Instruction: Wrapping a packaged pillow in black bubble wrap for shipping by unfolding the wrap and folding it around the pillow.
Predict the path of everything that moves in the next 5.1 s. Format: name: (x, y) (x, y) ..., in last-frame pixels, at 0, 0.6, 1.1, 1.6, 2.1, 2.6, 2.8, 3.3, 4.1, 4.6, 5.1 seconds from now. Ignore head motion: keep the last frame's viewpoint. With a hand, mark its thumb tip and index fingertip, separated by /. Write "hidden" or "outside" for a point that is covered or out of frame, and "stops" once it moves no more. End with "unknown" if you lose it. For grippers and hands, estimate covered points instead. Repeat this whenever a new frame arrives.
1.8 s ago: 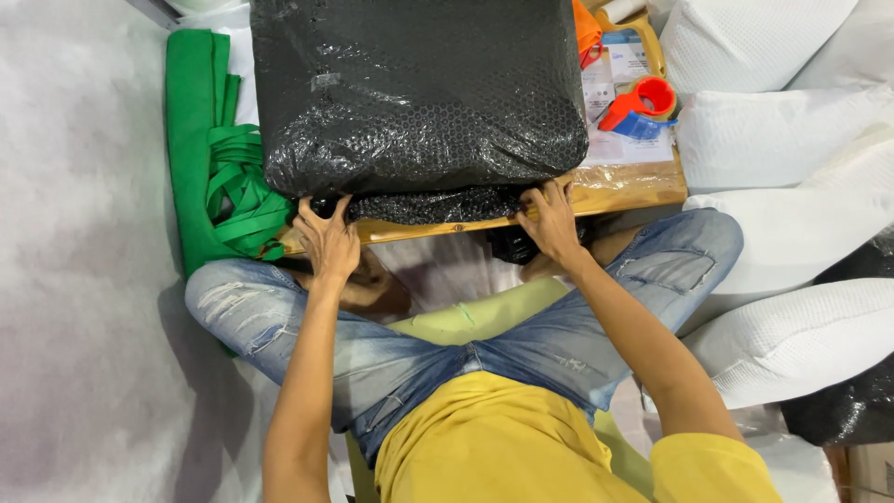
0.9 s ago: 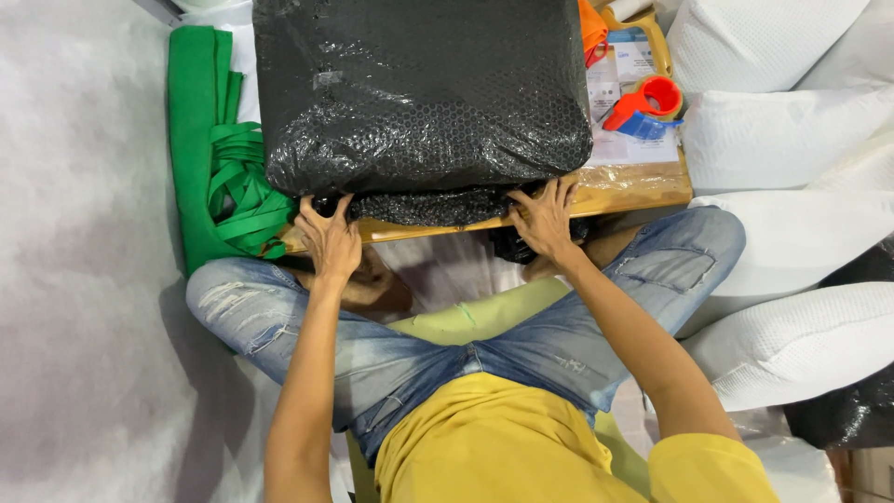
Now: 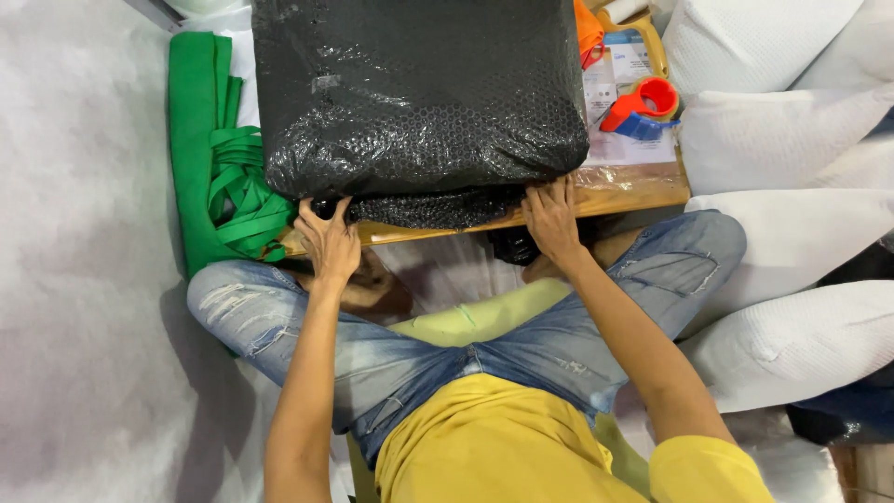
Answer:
black bubble wrap around pillow: (422, 88) (419, 90) (418, 88) (417, 89) (415, 88) (421, 85) (421, 81) (421, 76) (432, 76) (442, 78) (442, 78)
left hand: (353, 225)/(349, 204) (351, 224)/(347, 205) (350, 225)/(345, 205) (350, 224)/(344, 206) (348, 223)/(344, 206) (344, 218)/(335, 208) (343, 212)/(332, 207) (345, 195)/(322, 209) (347, 191)/(347, 185) (401, 181)/(388, 173) (431, 180)/(442, 160)
right hand: (523, 200)/(528, 189) (534, 201)/(537, 204) (531, 206)/(536, 207) (525, 210)/(533, 205) (531, 205)/(540, 202) (542, 197)/(543, 193) (544, 188)/(542, 181) (540, 173)/(545, 176) (520, 163)/(525, 160) (531, 157)/(536, 157) (534, 154)/(541, 156)

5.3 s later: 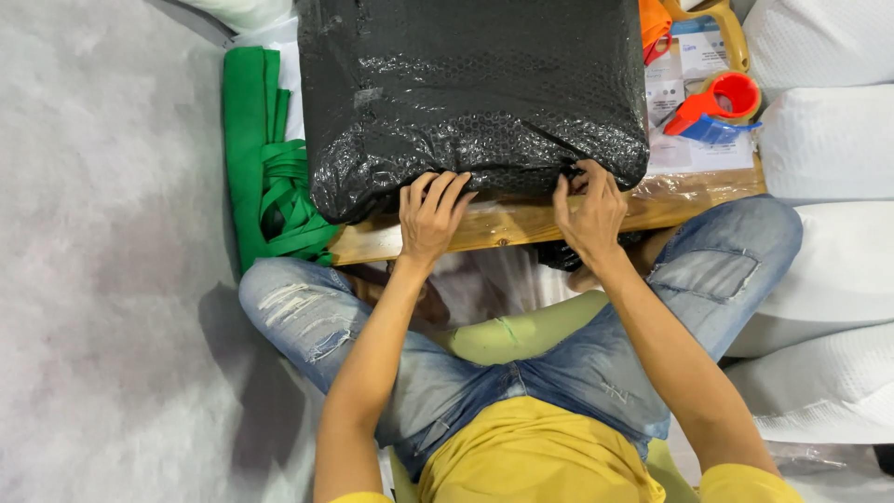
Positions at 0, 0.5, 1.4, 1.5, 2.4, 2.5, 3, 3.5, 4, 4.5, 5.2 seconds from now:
black bubble wrap around pillow: (472, 87) (465, 86) (459, 83) (457, 81) (463, 89) (464, 90) (466, 93) (475, 97) (456, 96) (439, 93) (421, 102)
left hand: (472, 190)/(470, 173) (466, 196)/(456, 187) (426, 207)/(421, 196) (426, 205)/(420, 196) (425, 190)/(415, 185) (425, 191)/(416, 185) (420, 186)/(406, 184) (474, 199)/(449, 184) (493, 177)/(441, 181) (492, 174)/(437, 178) (495, 179)/(428, 183)
right hand: (561, 176)/(574, 167) (506, 193)/(502, 186) (503, 192)/(504, 185) (504, 193)/(505, 187) (500, 182)/(505, 176) (500, 183)/(506, 176) (499, 182)/(507, 175) (497, 179)/(509, 174) (513, 188)/(516, 173) (546, 165)/(545, 165) (702, 115)/(713, 114)

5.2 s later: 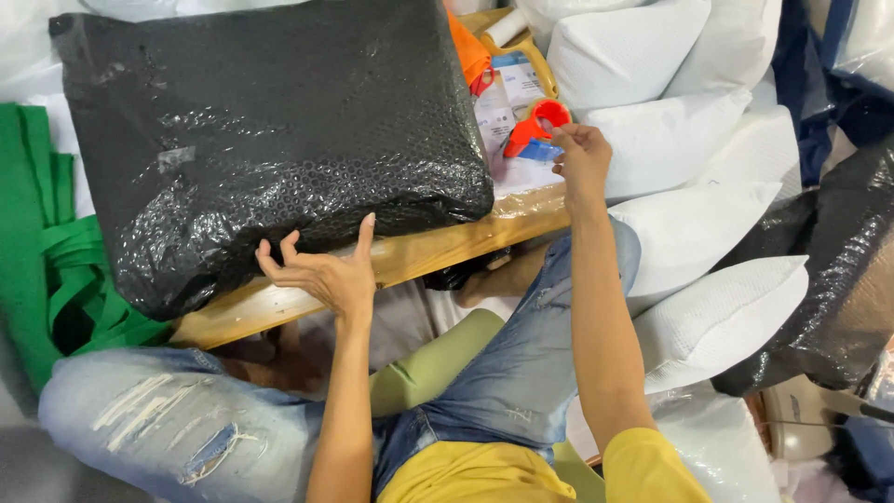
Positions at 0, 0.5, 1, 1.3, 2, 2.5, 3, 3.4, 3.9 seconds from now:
black bubble wrap around pillow: (272, 140) (289, 138) (305, 130) (309, 135) (309, 130) (308, 128) (293, 135) (262, 144) (269, 145)
piece of clear tape: hidden hidden hidden hidden hidden hidden (456, 186) (335, 240) (332, 223)
left hand: (374, 215)/(297, 230) (372, 214)/(298, 232) (372, 218)/(304, 235) (374, 220)/(306, 238) (375, 221)/(307, 240) (380, 220)/(310, 236) (380, 220)/(296, 234) (371, 220)/(276, 230) (372, 213)/(277, 225)
right hand: (553, 136)/(561, 134) (536, 164)/(534, 164) (544, 157)/(540, 166) (555, 149)/(553, 155) (559, 143)/(556, 151) (564, 129)/(562, 132) (464, 189)/(472, 185) (351, 234)/(348, 219) (337, 221)/(338, 207)

